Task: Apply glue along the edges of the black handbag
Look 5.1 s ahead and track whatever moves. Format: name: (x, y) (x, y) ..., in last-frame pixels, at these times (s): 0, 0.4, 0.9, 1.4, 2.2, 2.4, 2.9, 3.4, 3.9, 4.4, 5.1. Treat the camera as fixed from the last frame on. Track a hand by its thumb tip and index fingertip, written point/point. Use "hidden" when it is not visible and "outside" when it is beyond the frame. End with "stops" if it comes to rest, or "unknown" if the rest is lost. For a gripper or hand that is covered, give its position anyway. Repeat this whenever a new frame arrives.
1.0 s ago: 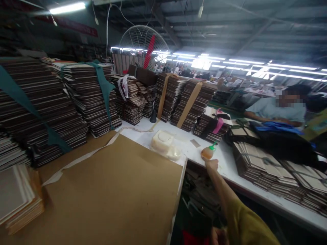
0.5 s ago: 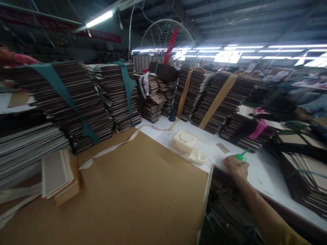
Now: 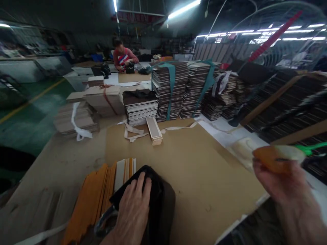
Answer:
glue bottle with green nozzle: (294, 209) (219, 233) outside outside outside (231, 242) (224, 228) outside outside outside outside
black handbag: (151, 208) (123, 243) outside outside (167, 241) (168, 234) (170, 226) (167, 213) (162, 207) (160, 207) (155, 210)
left hand: (137, 199)/(149, 180) (124, 214)/(130, 215) (158, 205)/(161, 206) (193, 219)/(196, 221) (174, 218)/(178, 215) (176, 226)/(182, 218) outside (173, 222)/(185, 225) (169, 222)/(180, 230) (162, 225)/(169, 233) (153, 226)/(156, 231)

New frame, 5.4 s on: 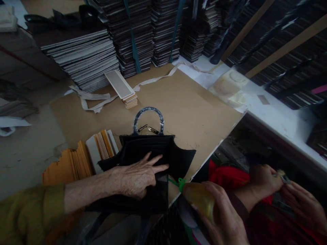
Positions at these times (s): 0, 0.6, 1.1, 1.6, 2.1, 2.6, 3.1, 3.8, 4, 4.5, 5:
glue bottle with green nozzle: (198, 198) (194, 194) (196, 197) (194, 201) (191, 194) (192, 196) (200, 199) (196, 198) (196, 200) (198, 203) (200, 212)
black handbag: (142, 175) (142, 177) (142, 177) (142, 177) (142, 177) (141, 177) (141, 177) (141, 179) (141, 180) (139, 194) (136, 202)
left hand: (143, 190)/(148, 192) (141, 190)/(149, 192) (142, 191)/(149, 192) (142, 190)/(148, 192) (141, 191)/(148, 192) (142, 189)/(149, 192) (142, 189)/(150, 192) (140, 191)/(149, 194) (140, 193)/(148, 196) (147, 201)/(150, 203) (151, 206)/(152, 203)
right hand: (199, 207)/(204, 187) (197, 204)/(197, 186) (199, 204)/(198, 190) (203, 211)/(196, 194) (190, 204)/(198, 183) (196, 204)/(198, 185) (202, 204)/(210, 187) (196, 207)/(202, 190) (198, 207)/(202, 191) (199, 209)/(203, 191) (202, 217)/(204, 196)

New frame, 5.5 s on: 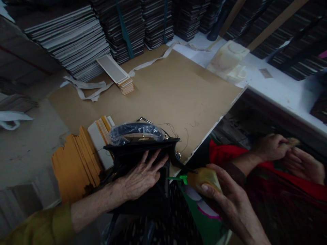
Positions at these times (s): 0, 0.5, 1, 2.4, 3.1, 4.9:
glue bottle with green nozzle: (203, 182) (210, 199) (219, 214) (219, 214) (222, 224) (242, 233)
left hand: (153, 178)/(154, 177) (152, 180)/(153, 179) (150, 180)/(154, 179) (145, 179)/(155, 178) (148, 177)/(158, 178) (152, 174)/(161, 174)
right hand: (204, 182)/(206, 168) (214, 203)/(211, 181) (224, 216)/(216, 191) (227, 216)/(218, 193) (230, 226)/(222, 200) (230, 233)/(243, 214)

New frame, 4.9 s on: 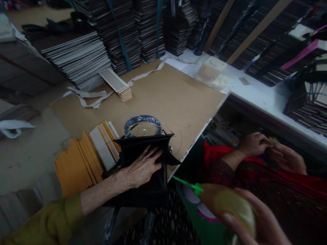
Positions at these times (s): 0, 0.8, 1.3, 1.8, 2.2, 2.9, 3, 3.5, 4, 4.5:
glue bottle with green nozzle: (225, 206) hidden hidden hidden (275, 136) (201, 93) (182, 87) (154, 92) (150, 93) (124, 94)
black handbag: (141, 171) (140, 172) (140, 154) (153, 144) (151, 168) (144, 159) (143, 159) (143, 159) (146, 159) (153, 164)
left hand: (151, 170)/(159, 169) (117, 171)/(116, 155) (127, 124)/(129, 132) (155, 175)/(157, 172) (149, 194)/(144, 191) (131, 166)/(132, 166) (131, 166)/(132, 167) (127, 171)/(131, 168) (142, 165)/(142, 131) (162, 151)/(152, 151)

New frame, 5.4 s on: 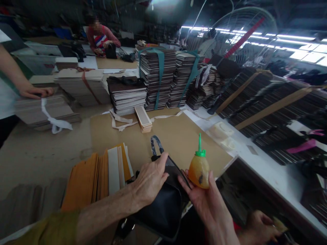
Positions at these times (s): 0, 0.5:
black handbag: (159, 201) (155, 187)
left hand: (162, 174)/(167, 157) (166, 161)/(169, 144)

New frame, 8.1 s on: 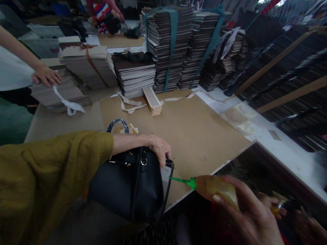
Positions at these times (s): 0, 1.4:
glue bottle with green nozzle: (215, 191) (210, 211)
right hand: (219, 195)/(221, 180) (220, 220)/(214, 200)

